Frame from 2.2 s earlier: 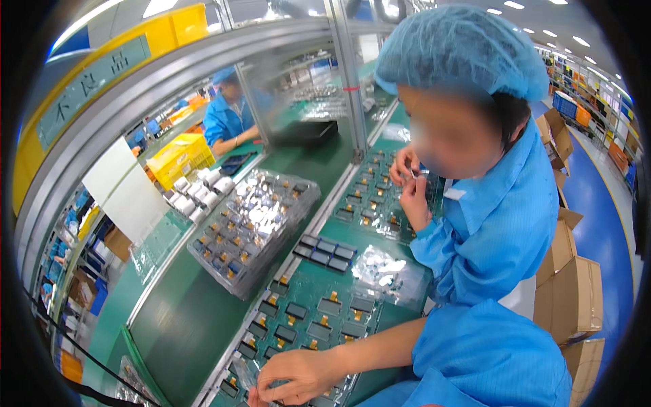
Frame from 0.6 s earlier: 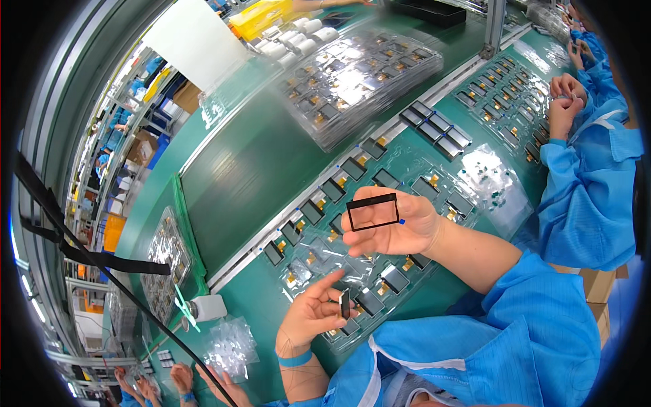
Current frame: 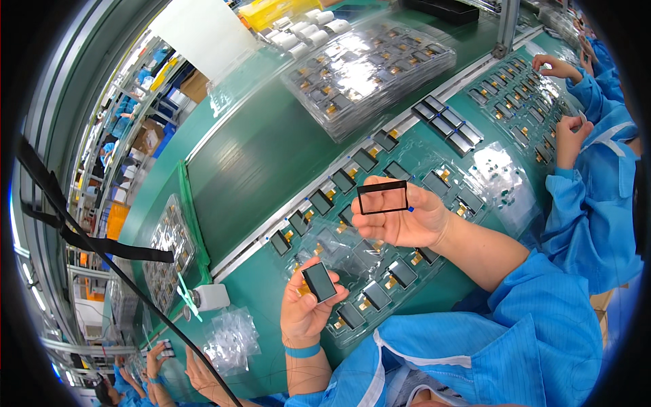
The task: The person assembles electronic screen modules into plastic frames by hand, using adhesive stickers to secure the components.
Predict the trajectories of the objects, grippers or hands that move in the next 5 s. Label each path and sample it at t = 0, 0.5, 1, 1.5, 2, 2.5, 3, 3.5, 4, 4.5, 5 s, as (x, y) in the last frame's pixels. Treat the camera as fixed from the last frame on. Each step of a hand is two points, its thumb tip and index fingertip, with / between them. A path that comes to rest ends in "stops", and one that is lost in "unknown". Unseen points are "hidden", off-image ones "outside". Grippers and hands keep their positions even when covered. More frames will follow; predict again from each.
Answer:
screen module with orange ribbon cable: (318, 282) (321, 281) (338, 282) (340, 280) (339, 278) (339, 278) (330, 289) (331, 292) (343, 306) stops
black rectangular frame sticker with blue tab: (382, 197) (344, 278) (337, 277) (339, 277) (340, 278) (339, 277) (330, 289) (331, 292) (344, 302) stops
left hand: (307, 297)/(314, 257) (308, 298)/(309, 254) (334, 298)/(335, 254) (336, 298)/(342, 260) (336, 297)/(341, 258) (336, 296)/(341, 260) (319, 308)/(335, 269) (320, 314)/(314, 269) (326, 326)/(339, 278) (322, 323)/(342, 285) (326, 327)/(347, 290)
right hand: (412, 190)/(366, 190) (361, 296)/(343, 241) (354, 289)/(336, 253) (356, 292)/(337, 254) (356, 291)/(335, 255) (357, 289)/(337, 254) (355, 304)/(338, 270) (361, 301)/(361, 298) (358, 259)/(359, 263) (357, 254)/(353, 254) (355, 254)/(354, 256)

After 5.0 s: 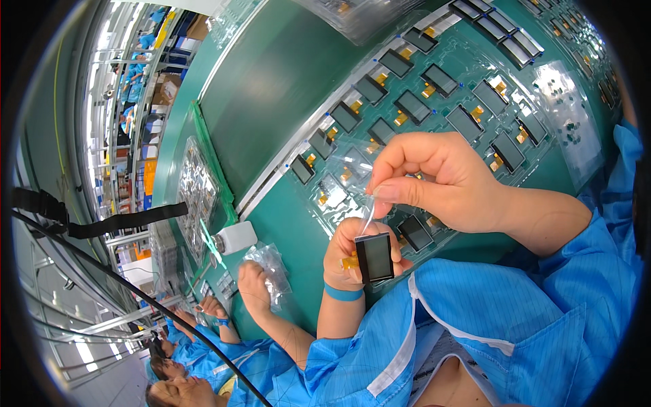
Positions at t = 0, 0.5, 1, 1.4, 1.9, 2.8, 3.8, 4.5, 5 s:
screen module with orange ribbon cable: (374, 257) (370, 252) (344, 227) (368, 233) (374, 228) (374, 223) (371, 206) (368, 201) (466, 52)
black rectangular frame sticker with blue tab: (374, 256) (368, 252) (344, 227) (368, 233) (374, 228) (374, 223) (371, 206) (368, 201) (466, 52)
left hand: (350, 281)/(377, 232) (342, 270)/(357, 214) (336, 252)/(345, 193) (361, 258)/(358, 196) (377, 250)/(363, 193) (373, 240)/(370, 189) (367, 215)/(374, 184) (362, 203)/(342, 170) (293, 199)/(302, 180)
right hand: (385, 192)/(383, 193) (392, 217)/(375, 203) (406, 296)/(371, 267) (389, 257)/(361, 211) (391, 246)/(362, 206) (393, 238)/(364, 203) (389, 223)/(362, 188) (388, 213)/(363, 195) (483, 63)/(469, 50)

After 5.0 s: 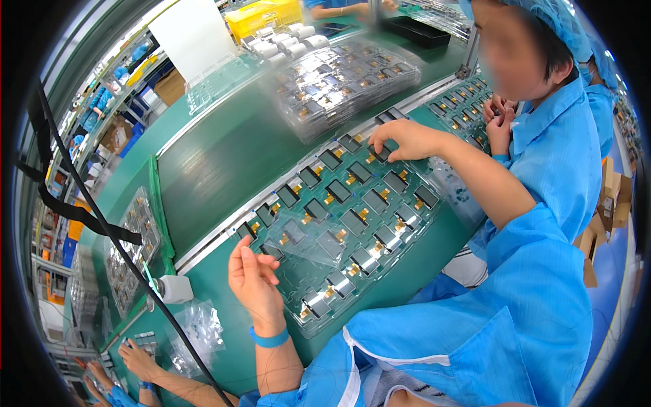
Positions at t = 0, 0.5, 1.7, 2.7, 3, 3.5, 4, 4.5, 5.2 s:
empty clear plastic backing sheet: (310, 242) (310, 242) (313, 244) (461, 180) (455, 181) (455, 180) (454, 180) (455, 180) (454, 172)
left hand: (244, 250)/(250, 237) (240, 245)/(247, 236) (290, 269)/(236, 229) (303, 255)/(278, 224) (312, 247)/(308, 225) (302, 244)/(300, 233) (297, 240)/(290, 230) (300, 253)/(294, 235) (342, 331)/(302, 306)
right hand: (393, 159)/(383, 151) (395, 154)/(386, 154) (334, 241)/(320, 217) (484, 193)/(479, 176) (478, 198)/(471, 185) (477, 197)/(471, 184) (475, 197)/(468, 184) (475, 195)/(468, 184) (477, 193)/(472, 180)

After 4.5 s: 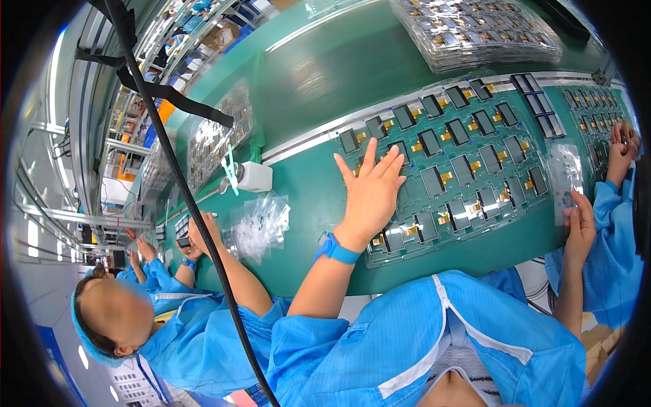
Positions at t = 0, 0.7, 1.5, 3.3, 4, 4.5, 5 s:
left hand: (398, 179)/(399, 159) (403, 275)/(378, 232) (397, 269)/(372, 236) (375, 251)/(388, 242) (355, 161)/(343, 142) (367, 166)/(355, 146) (341, 168)/(335, 147)
right hand: (576, 209)/(575, 194) (578, 209)/(579, 193) (576, 207)/(575, 192) (484, 252)/(479, 244) (466, 168)/(458, 162) (479, 175)/(469, 169) (497, 116)/(479, 82)

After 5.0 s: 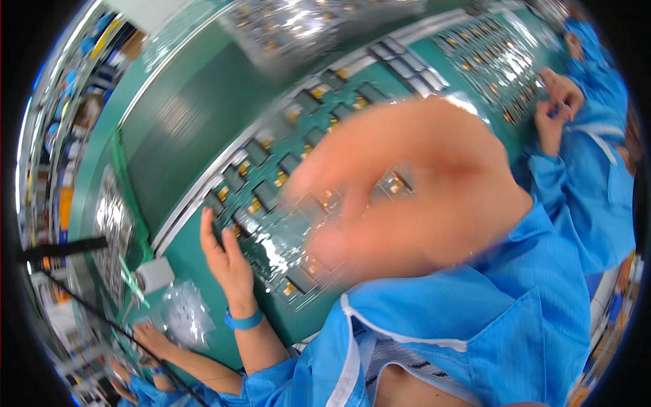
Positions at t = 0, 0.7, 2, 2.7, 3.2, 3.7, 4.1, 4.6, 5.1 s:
clear sheet of six black frame stickers: (409, 66) (409, 66) (409, 66) (403, 67) (408, 67) (409, 67) (414, 60) (426, 64) (423, 64)
left hand: (225, 235)/(210, 216) (285, 233)/(272, 206) (289, 233)/(275, 212) (261, 232)/(239, 212) (259, 230)/(239, 212) (261, 228)/(243, 211) (258, 228)/(238, 210) (259, 227)/(236, 209) (257, 230)/(233, 209)
right hand: (359, 172)/(311, 145) (304, 178)/(294, 165) (292, 197)/(283, 189) (410, 93)/(422, 66) (422, 81)/(427, 65) (426, 74)/(435, 81) (440, 74)/(441, 74) (453, 80)/(454, 75) (447, 86)/(446, 81)

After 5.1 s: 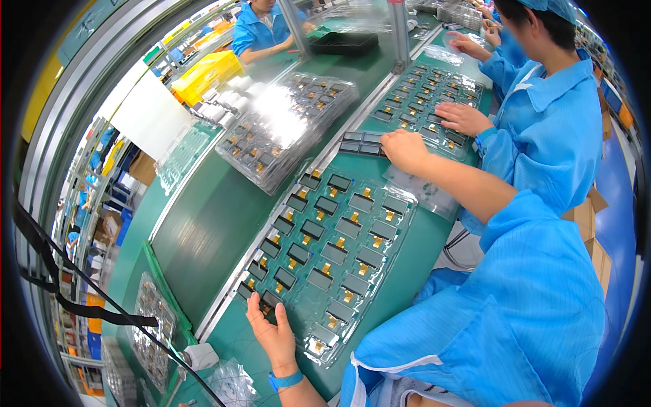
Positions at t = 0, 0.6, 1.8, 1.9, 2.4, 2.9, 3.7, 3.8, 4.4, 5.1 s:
clear sheet of six black frame stickers: (364, 143) (364, 107) (271, 295) (258, 297) (267, 293) (277, 284) (330, 207) (326, 209) (317, 220) (317, 220)
screen module with orange ribbon cable: (320, 279) (320, 279) (320, 279) (320, 279) (320, 279) (320, 279) (320, 279) (320, 279) (320, 279) (302, 308)
left hand: (279, 307)/(256, 295) (279, 310)/(255, 298) (279, 318)/(277, 307) (267, 318)/(266, 307) (274, 316)/(271, 306) (285, 314)/(287, 302) (280, 314)/(280, 303) stops
right hand: (391, 150)/(389, 146) (391, 121)/(390, 116) (288, 258)/(268, 241) (293, 248)/(276, 234) (290, 259)/(279, 249) (281, 269)/(270, 248) (322, 183)/(310, 176) (321, 186)/(309, 179) (322, 286)/(313, 265) (322, 270)/(299, 244)

